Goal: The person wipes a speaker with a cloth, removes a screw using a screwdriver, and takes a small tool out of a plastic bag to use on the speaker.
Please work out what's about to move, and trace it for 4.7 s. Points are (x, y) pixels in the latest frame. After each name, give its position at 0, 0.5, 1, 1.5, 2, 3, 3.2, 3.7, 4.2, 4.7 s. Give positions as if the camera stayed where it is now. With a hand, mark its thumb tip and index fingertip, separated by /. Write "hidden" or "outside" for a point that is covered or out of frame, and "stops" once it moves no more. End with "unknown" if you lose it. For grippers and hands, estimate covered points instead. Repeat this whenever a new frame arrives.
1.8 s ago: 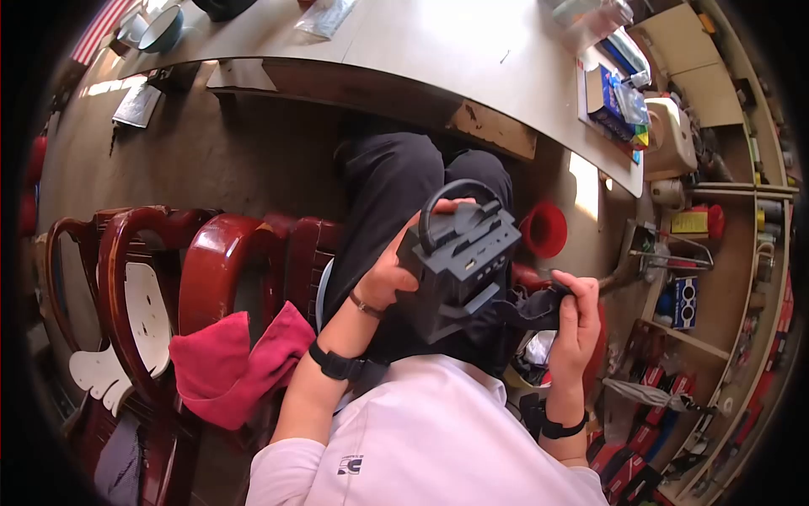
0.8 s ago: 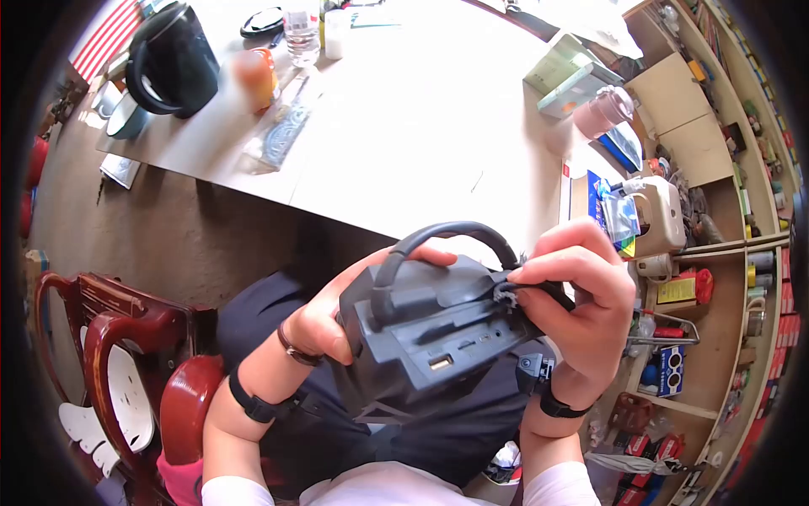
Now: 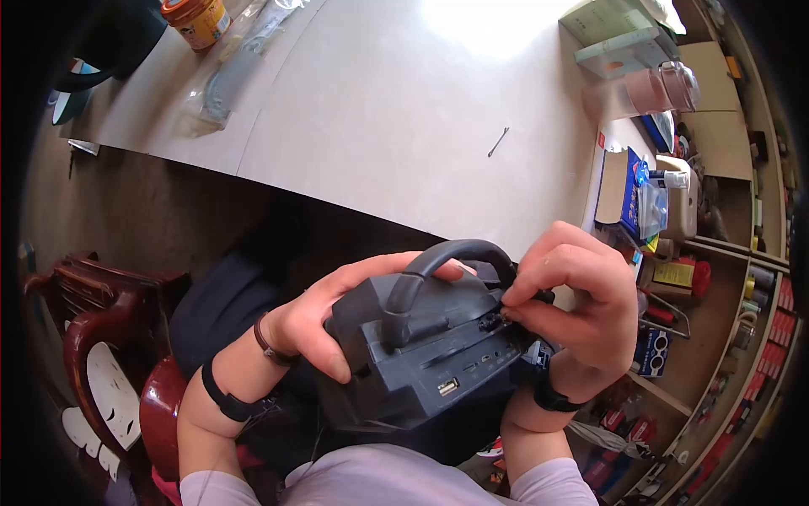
black portable speaker: (423, 347) (433, 344) (428, 347) (427, 344) (422, 341) (414, 312) (408, 313) (408, 293) (403, 291) (394, 272)
dark gray cloth: (512, 301) (511, 273) (509, 261) (504, 252) (501, 248) (496, 259) (484, 263) (484, 226) (469, 233) (432, 218)
left hand: (349, 381)/(451, 264) (379, 394)/(457, 270) (388, 398)/(461, 283) (390, 394)/(455, 282) (388, 387)/(449, 272) (399, 355)/(435, 235) (404, 352)/(436, 245) (414, 329)/(426, 230) (415, 316)/(414, 215) (412, 300)/(402, 210)
right hand: (510, 311)/(513, 293) (518, 308)/(521, 288) (506, 310)/(514, 292) (499, 312)/(508, 296) (499, 310)/(499, 291) (473, 267)/(478, 255) (461, 272)/(462, 259) (477, 261)/(480, 252) (465, 249)/(468, 240) (447, 277)/(447, 277)

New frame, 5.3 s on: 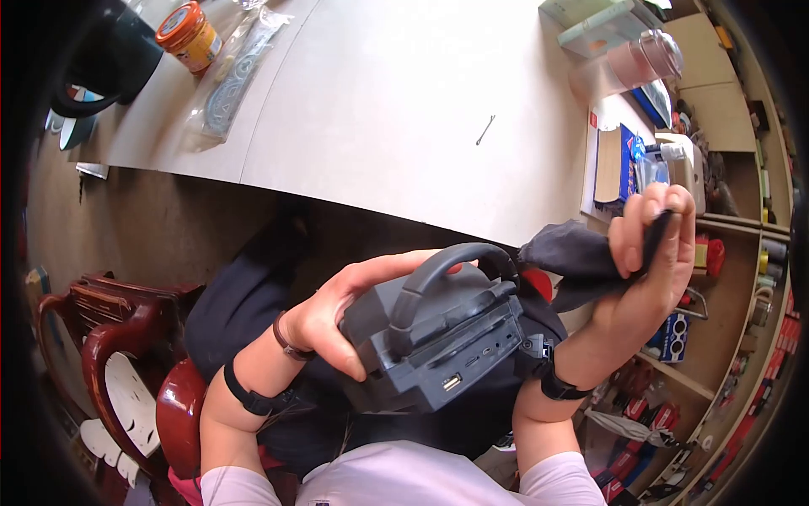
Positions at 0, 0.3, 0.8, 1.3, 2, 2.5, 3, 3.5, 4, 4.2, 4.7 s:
black portable speaker: (430, 339) (415, 354) (406, 308) (419, 246) (398, 132) stops
dark gray cloth: (579, 259) (496, 248) (515, 230) (519, 257) (435, 234) (514, 257) (506, 248) (491, 237) (500, 219) (517, 245) (505, 253)
left hand: (365, 384)/(450, 258) (327, 401)/(442, 270) (309, 294)/(411, 203) (321, 188)/(393, 179) (404, 201)/(378, 115) (497, 266)/(492, 234) (489, 229)/(481, 214) (463, 220)/(463, 204) (484, 247)/(482, 225) (485, 253)/(485, 239) (483, 238)/(487, 228)
right hand: (689, 216)/(672, 195) (518, 304)/(545, 277) (516, 207)/(531, 178) (531, 160)/(497, 159) (485, 166)/(463, 169) (610, 190)/(577, 173) (528, 222)/(526, 215) (528, 214)/(519, 224) (518, 232)/(520, 220) (548, 204)/(553, 197) (541, 239)/(521, 227)

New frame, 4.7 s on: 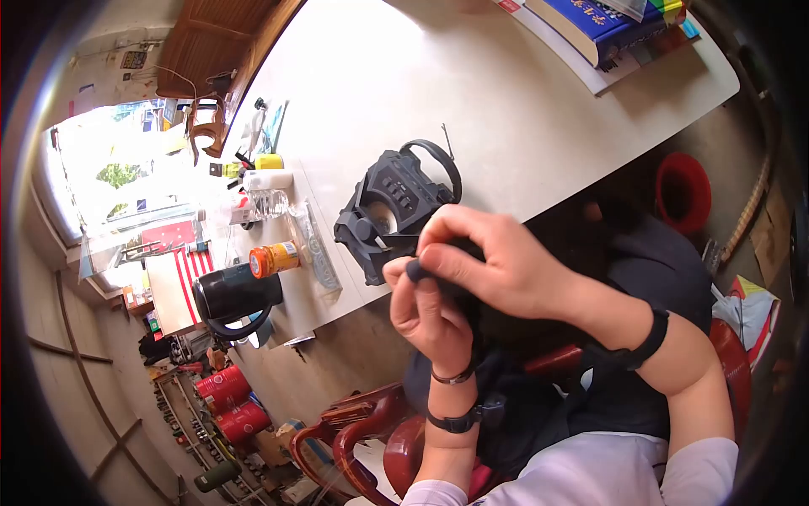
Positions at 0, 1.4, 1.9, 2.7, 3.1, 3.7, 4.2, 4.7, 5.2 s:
black portable speaker: (392, 213) (392, 213) (407, 205) (410, 214) (410, 217) (412, 216) (414, 216) (414, 215) (403, 210)
dark gray cloth: (442, 278) (477, 218) (469, 214) (474, 226) (469, 222) (472, 229) (476, 231) (476, 228) (492, 236)
left hand: (427, 277)/(433, 263) (406, 214)/(349, 208) (438, 237)/(367, 197) (428, 257)/(361, 206) (432, 258)/(366, 205) (433, 255)/(367, 205) (432, 258)/(369, 205) (433, 258)/(369, 206) (424, 260)/(342, 211)
right hand: (429, 263)/(434, 253) (461, 195)/(474, 192) (454, 214)/(466, 205) (458, 216)/(473, 203) (453, 210)/(469, 201) (457, 212)/(460, 203) (460, 208)/(462, 198) (460, 216)/(461, 206) (465, 223)/(466, 213)

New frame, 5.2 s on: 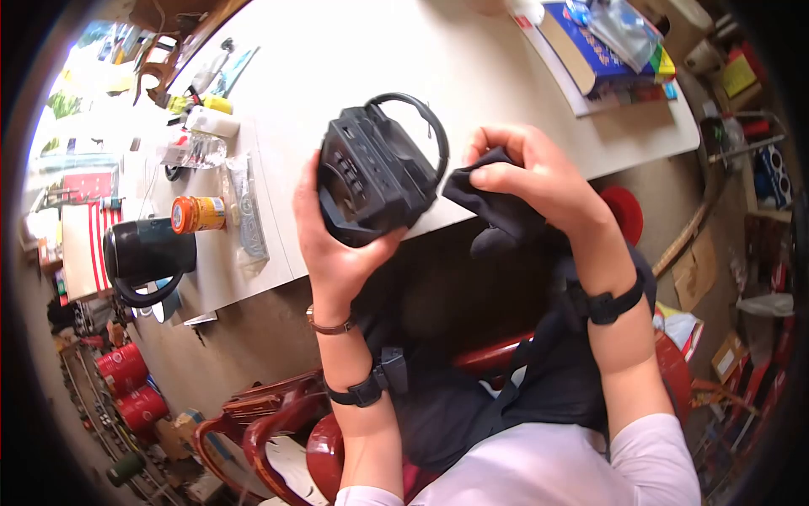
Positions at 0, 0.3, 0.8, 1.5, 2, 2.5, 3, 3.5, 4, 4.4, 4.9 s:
black portable speaker: (373, 175) (409, 190) (421, 224) (386, 209) (396, 216) (404, 215) (376, 219) (356, 219) stops
dark gray cloth: (496, 205) (538, 196) (493, 230) (471, 186) (459, 197) (443, 215) (428, 230) (415, 236) (432, 233) (428, 240) (422, 249)
thin black hairpin tool: (429, 119) (429, 119) (429, 119) (429, 119) (429, 119) (429, 119) (429, 119) (429, 119) (429, 119) (424, 143) (412, 218)
left hand: (399, 226)/(320, 154) (420, 253)/(346, 154) (418, 279)/(363, 172) (415, 254)/(318, 172) (382, 249)/(335, 194) (382, 255)/(346, 196) (396, 258)/(342, 209) (402, 257)/(350, 231) (408, 257)/(406, 264) unknown
right hand: (474, 186)/(470, 179) (543, 212)/(520, 166) (485, 238)/(491, 216) (449, 183)/(464, 168) (438, 208)/(437, 184) (447, 225)/(435, 216) (426, 252)/(415, 242) (422, 254)/(405, 248) (455, 175)/(444, 174) (431, 138)/(424, 130) (395, 190)/(371, 183)

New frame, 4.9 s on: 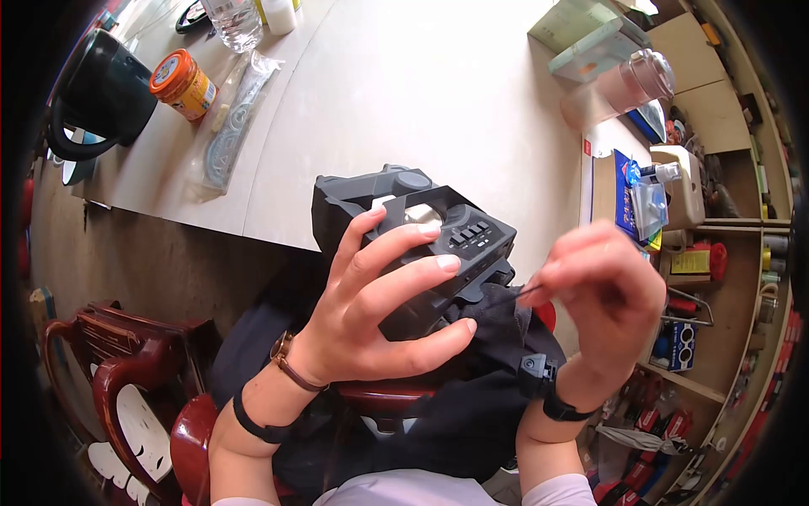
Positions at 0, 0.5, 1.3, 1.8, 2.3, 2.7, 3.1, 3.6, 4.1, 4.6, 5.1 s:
black portable speaker: (417, 240) (421, 243) (407, 231) (372, 205) (378, 159) stops
dark gray cloth: (499, 316) (501, 316) (489, 296) hidden hidden hidden hidden hidden hidden (551, 335) (597, 226)
thin black hairpin tool: (526, 292) (517, 305) (485, 297) (518, 253) (509, 223) (581, 198) (583, 196) (563, 201) (579, 192) (570, 219) (571, 214)
left hand: (440, 319)/(467, 335) (460, 330)/(472, 278) (453, 318)/(461, 261) (433, 269)/(447, 234) (446, 271)/(450, 237) (410, 287)/(407, 280) (415, 304)/(411, 292) (412, 282)/(405, 267) (427, 276)/(425, 263) (549, 338)/(554, 325) (635, 184)/(644, 161)
right hand: (547, 268)/(550, 256) (525, 301)/(534, 281) (505, 308)/(510, 294) (542, 250)/(547, 246) (521, 222)/(525, 217) (588, 204)/(585, 202) (589, 208)/(583, 202) (572, 214)/(564, 205) (585, 204)/(577, 198) (585, 222)/(566, 226) (600, 227)/(591, 222)

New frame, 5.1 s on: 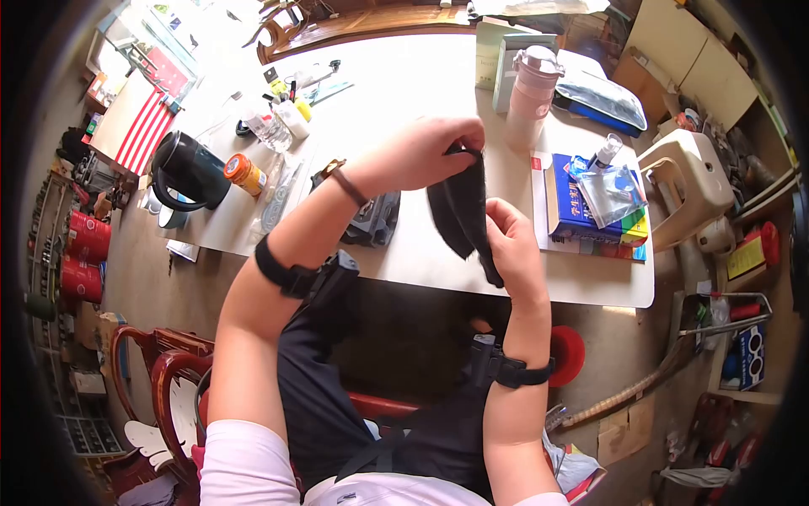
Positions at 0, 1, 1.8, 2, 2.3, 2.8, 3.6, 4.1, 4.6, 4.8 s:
black portable speaker: (367, 215) (367, 215) (359, 202) (366, 207) (379, 189) (399, 184) stops
dark gray cloth: (461, 209) (451, 249) (444, 231) (433, 223) (457, 203) (452, 199) (453, 206) stops
left hand: (469, 165)/(477, 144) (435, 220)/(444, 217) (358, 236)/(357, 171) (359, 240)/(360, 172) (382, 230)/(362, 159) (417, 216)/(371, 155) (417, 225)/(382, 158) (415, 227)/(385, 161) (413, 223)/(376, 161) (417, 224)/(376, 163)
right hand: (480, 212)/(472, 211) (454, 202)/(451, 209) (451, 215)/(444, 215) (446, 201)/(439, 201) (465, 201)/(457, 194) (441, 215)/(447, 209) (441, 225)/(441, 218) (446, 231)/(449, 225) (464, 209)/(460, 209) (463, 214)/(466, 210)

